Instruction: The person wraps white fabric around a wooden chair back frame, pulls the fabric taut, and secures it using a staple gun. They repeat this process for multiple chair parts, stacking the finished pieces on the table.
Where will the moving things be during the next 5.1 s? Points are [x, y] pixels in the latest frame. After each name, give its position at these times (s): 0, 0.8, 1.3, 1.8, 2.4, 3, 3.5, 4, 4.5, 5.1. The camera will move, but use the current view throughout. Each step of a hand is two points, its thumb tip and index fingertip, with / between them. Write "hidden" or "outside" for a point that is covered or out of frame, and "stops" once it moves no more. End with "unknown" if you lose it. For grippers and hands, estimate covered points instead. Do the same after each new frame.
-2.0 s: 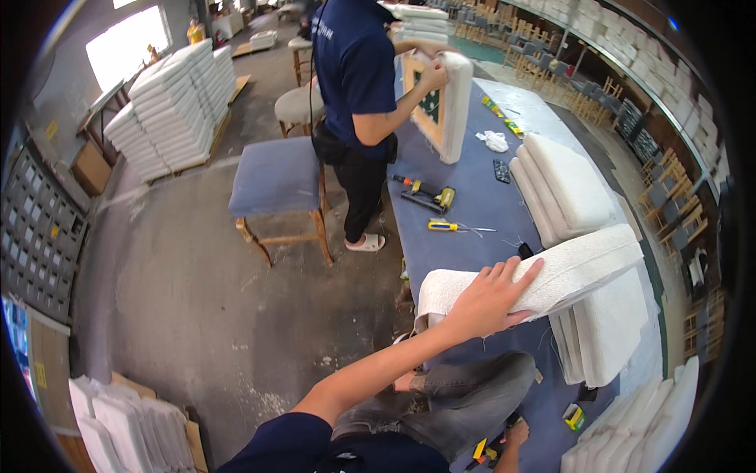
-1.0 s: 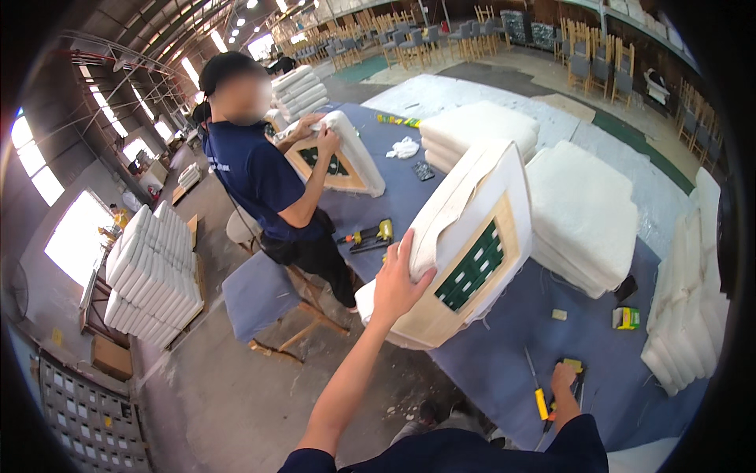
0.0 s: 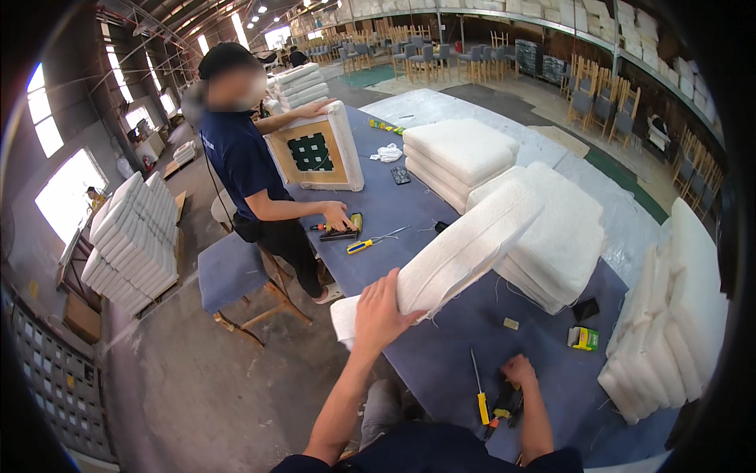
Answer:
wooden chair panel with white fabric and green webbing: [449, 263] [460, 313] [420, 288] [456, 317] [458, 310] [471, 304] [476, 314] [496, 305] [509, 287] [470, 299]
left hand: [415, 310]/[391, 271] [376, 343]/[355, 307] [502, 273]/[479, 214] [526, 292]/[526, 255] [529, 255]/[536, 245] [528, 266]/[541, 261] [538, 286]/[551, 271] [527, 279]/[543, 270] [517, 274]/[534, 267] [532, 319]/[540, 314]
right hand: [502, 365]/[508, 364] [574, 289]/[567, 271] [518, 332]/[500, 327] [559, 289]/[554, 276] [532, 287]/[530, 269] [536, 282]/[533, 272] [547, 265]/[525, 246] [533, 289]/[536, 257] [525, 277]/[531, 261] [535, 331]/[537, 320]

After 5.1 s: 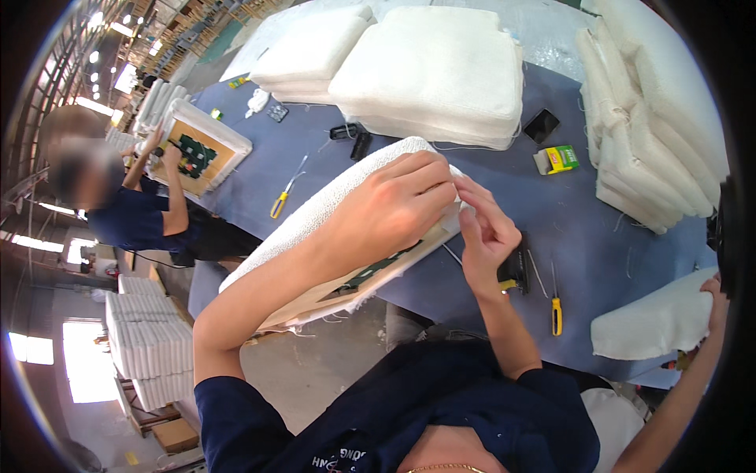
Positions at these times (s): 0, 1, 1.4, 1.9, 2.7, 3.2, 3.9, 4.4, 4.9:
wooden chair panel with white fabric and green webbing: [337, 231] [354, 251] [369, 268] [318, 244] [281, 265] [341, 282] [356, 289] [353, 291] [317, 287]
small tan cardboard piece: [466, 182] [466, 182] [466, 182] [466, 182] [481, 193] [506, 213] [427, 243] [415, 267] hidden
left hand: [437, 209]/[442, 199] [442, 244]/[462, 222] [443, 197]/[448, 184] [262, 193]/[263, 183] [389, 230]/[389, 225] [412, 266]/[425, 260] [413, 287]/[382, 178] [409, 307]/[363, 209] [449, 274]/[452, 247]
right hand: [464, 210]/[459, 195] [475, 200]/[443, 239] [471, 205]/[431, 246] [474, 261]/[476, 264] [482, 211]/[488, 206] [504, 215]/[511, 179] [431, 233]/[413, 204] [422, 263]/[402, 234] [494, 257]/[474, 274]

